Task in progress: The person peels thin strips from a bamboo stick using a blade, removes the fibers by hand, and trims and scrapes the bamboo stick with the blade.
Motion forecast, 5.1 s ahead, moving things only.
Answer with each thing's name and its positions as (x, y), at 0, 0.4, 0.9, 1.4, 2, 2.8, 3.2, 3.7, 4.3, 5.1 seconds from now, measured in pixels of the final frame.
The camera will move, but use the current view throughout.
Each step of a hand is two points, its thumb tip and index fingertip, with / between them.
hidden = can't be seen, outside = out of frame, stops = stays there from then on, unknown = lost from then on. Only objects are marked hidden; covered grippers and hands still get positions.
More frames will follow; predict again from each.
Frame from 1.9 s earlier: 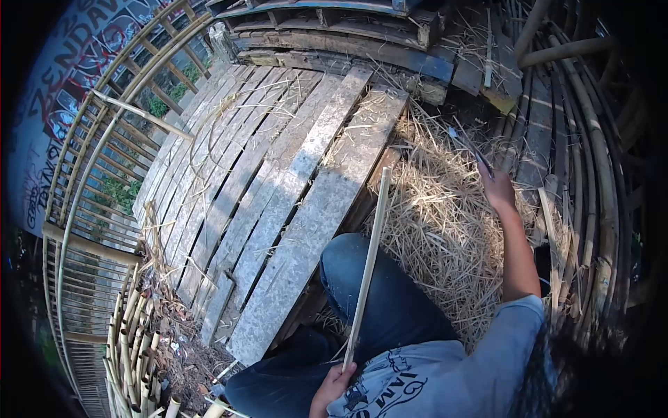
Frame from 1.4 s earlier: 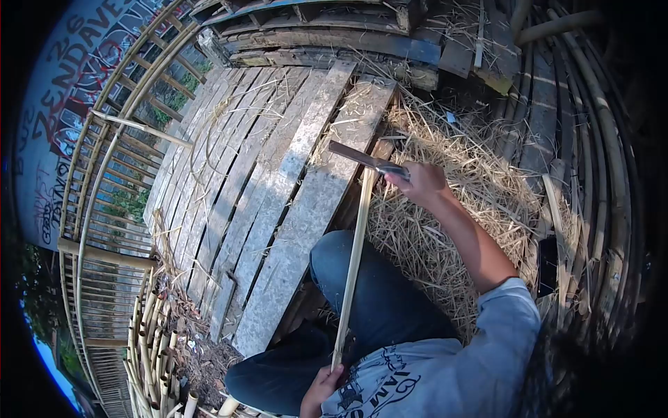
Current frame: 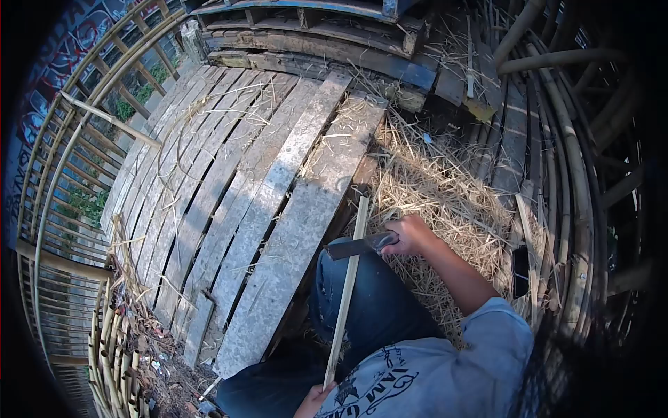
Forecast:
flat bamboo stick: (348, 291) (348, 294) (351, 297) (347, 297) (351, 283) (355, 274) (354, 282) (356, 273) (357, 279) (359, 253)
metal-handled blade: (367, 245) (379, 220) (382, 181) (364, 254) (353, 276) (378, 248) (382, 225) (364, 251) (391, 187) (368, 285)
left hand: (334, 383)/(342, 387) (337, 384)/(343, 386) (338, 394)/(346, 396) (335, 389)/(340, 393) (336, 368)/(334, 377) (340, 361)/(341, 361) (342, 364)/(342, 366) (343, 363)/(343, 368) (339, 366)/(338, 370) (347, 343)/(346, 350)
right hand: (379, 254)/(393, 237) (386, 235)/(407, 223) (387, 205)/(411, 213) (380, 255)/(402, 246) (369, 291)/(390, 278) (388, 267)/(411, 260) (386, 250)/(410, 245) (382, 262)/(406, 249) (403, 205)/(420, 207) (387, 292)/(407, 271)

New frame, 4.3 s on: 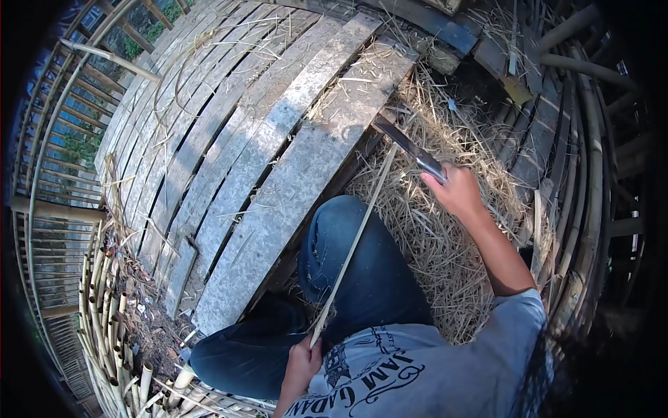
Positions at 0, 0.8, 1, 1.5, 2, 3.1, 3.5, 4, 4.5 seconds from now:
flat bamboo stick: (354, 245) (362, 217) (359, 222) (353, 236) (355, 223) (339, 245) (330, 272) (333, 263) (333, 248)
metal-handled blade: (411, 148) (366, 255) (372, 248) (482, 139) (378, 219) (356, 282) (342, 294) (391, 193) (375, 213)
left hand: (319, 338)/(318, 342) (332, 316)/(330, 322) (331, 319)/(328, 324) (322, 334)/(322, 331) (335, 322)/(334, 326) (331, 345)/(322, 330) (320, 358)/(320, 353) (322, 355)/(322, 353) (322, 345)/(323, 352)
right hand: (422, 172)/(439, 178) (386, 268)/(411, 248) (389, 260)/(416, 232) (489, 152)/(502, 172) (395, 234)/(416, 210) (373, 297)/(399, 274) (370, 287)/(391, 249) (402, 222)/(423, 194) (396, 220)/(415, 195)

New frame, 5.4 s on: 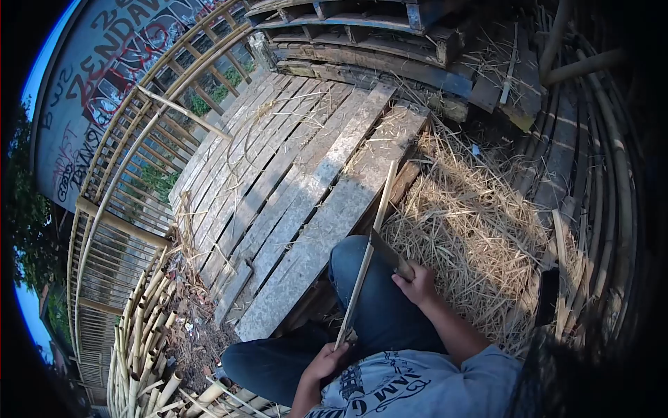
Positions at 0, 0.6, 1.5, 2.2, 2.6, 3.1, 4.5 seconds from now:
flat bamboo stick: (366, 258) (299, 223) (279, 268) (276, 276) stops
metal-handled blade: (395, 259) (397, 258) (314, 249) (313, 259) (319, 238) (315, 251) (307, 254)
left hand: (347, 344)/(345, 358) (315, 306)/(320, 320) (272, 317)/(272, 321) (271, 327)/(269, 328) (271, 325)/(271, 329) (273, 324)/(276, 331) (275, 326)/(277, 335)
right hand: (391, 276)/(403, 269) (404, 273)/(419, 265) (321, 274)/(326, 268) (329, 270)/(337, 267) (338, 249)/(347, 244) (335, 253)/(343, 248) (327, 264)/(336, 257)

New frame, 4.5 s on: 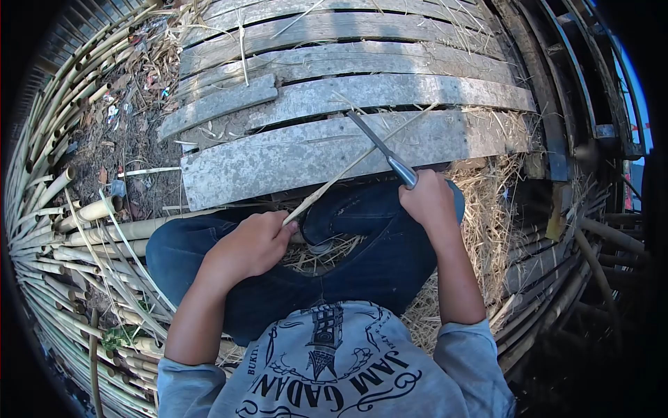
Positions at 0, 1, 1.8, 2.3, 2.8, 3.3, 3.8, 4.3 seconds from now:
flat bamboo stick: (358, 160) (354, 164) (432, 200) (418, 235) (409, 232) (418, 227) stops
metal-handled blade: (385, 150) (435, 150) (479, 205) (475, 237) (459, 238) (475, 234) (477, 238) (475, 241)
left hand: (294, 225)/(281, 234) (290, 223)/(278, 233) (343, 265)/(318, 286) (360, 275)/(338, 295) (347, 263)/(329, 270) (335, 257)/(324, 252) (326, 255)/(320, 246) (324, 254)/(320, 244)
right hand: (408, 187)/(416, 186) (450, 185)/(458, 185) (473, 223)/(471, 245) (466, 242)/(461, 248) (457, 251)/(450, 255) (472, 242)/(464, 252) (475, 246)/(469, 254) (471, 248)/(461, 252)

